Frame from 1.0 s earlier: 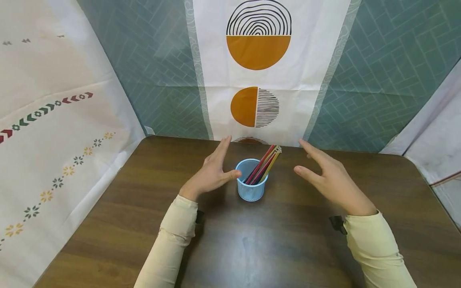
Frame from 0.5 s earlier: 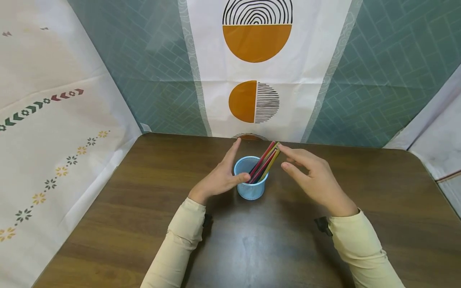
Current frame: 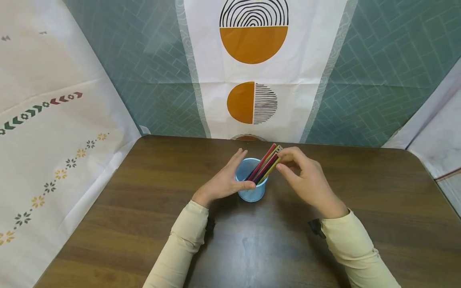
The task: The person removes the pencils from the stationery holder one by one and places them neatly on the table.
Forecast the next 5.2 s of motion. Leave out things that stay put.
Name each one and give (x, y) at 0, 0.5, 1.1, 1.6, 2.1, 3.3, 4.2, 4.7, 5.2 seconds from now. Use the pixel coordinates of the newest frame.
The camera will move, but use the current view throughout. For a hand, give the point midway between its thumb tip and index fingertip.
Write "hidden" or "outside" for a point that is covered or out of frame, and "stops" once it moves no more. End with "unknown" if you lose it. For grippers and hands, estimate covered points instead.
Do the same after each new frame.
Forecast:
yellow pencil: (268, 172) (273, 170) (280, 166) (291, 161) (301, 169) (307, 181) (305, 191) (304, 198) (302, 204)
right hand: (277, 162) (285, 157) (304, 146) (319, 140) (324, 138) (311, 147) (305, 158) (301, 164) (296, 174)

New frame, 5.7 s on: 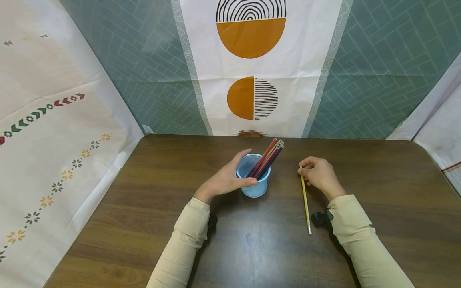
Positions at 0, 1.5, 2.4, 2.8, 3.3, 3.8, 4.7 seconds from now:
dark blue pencil: hidden hidden (266, 167) (270, 164) (283, 158) (291, 155) (306, 149)
right hand: (298, 169) (291, 154) (281, 158) (287, 154) (304, 146) (319, 140) (336, 134)

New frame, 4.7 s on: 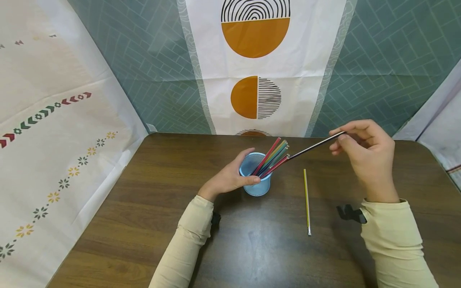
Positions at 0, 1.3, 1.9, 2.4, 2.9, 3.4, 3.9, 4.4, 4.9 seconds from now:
dark blue pencil: (310, 148) (324, 159) (327, 178) (325, 185) (324, 189) (322, 194) (320, 198) stops
right hand: (339, 133) (351, 131) (331, 142) (328, 148) (327, 151) (322, 158) (317, 163) stops

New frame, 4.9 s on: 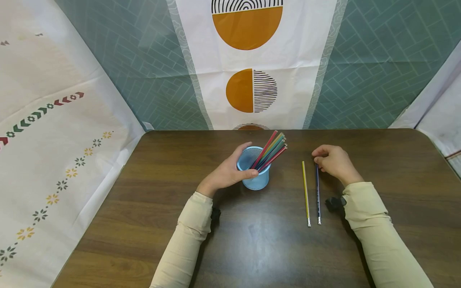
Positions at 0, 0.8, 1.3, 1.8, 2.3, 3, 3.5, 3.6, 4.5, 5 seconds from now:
red pencil: (269, 162) (269, 162) (269, 162) (269, 163) (276, 157) (289, 149) (299, 144) (302, 142) (330, 146) (328, 158)
right hand: (313, 158) (309, 158) (303, 157) (277, 157) (287, 149) (308, 136) (319, 130) (323, 129) (334, 126) (328, 133)

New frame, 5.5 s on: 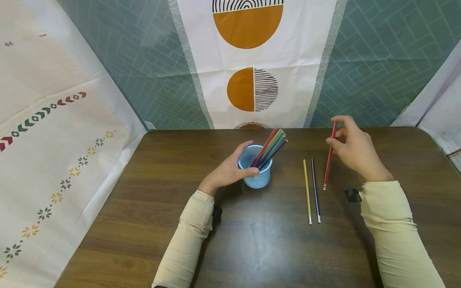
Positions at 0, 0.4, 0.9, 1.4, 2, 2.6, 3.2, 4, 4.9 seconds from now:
red pencil: (330, 156) (328, 165) (326, 174) (326, 182) (328, 191) stops
right hand: (329, 130) (323, 138) (321, 147) (319, 157) (319, 164) (315, 154) (285, 144) (285, 146) (299, 138)

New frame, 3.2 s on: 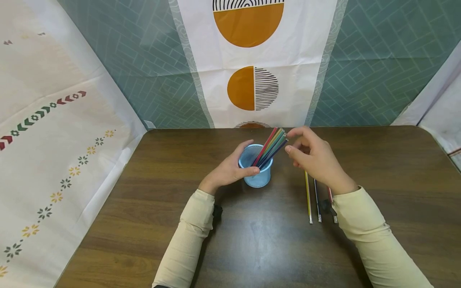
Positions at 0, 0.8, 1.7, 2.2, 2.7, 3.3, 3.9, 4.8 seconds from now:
dark blue pencil: (271, 157) (271, 158) (278, 151) (285, 148) (291, 145) (302, 144) (315, 155) (324, 160)
right hand: (285, 143) (286, 146) (300, 137) (315, 130) (325, 126) (335, 120) stops

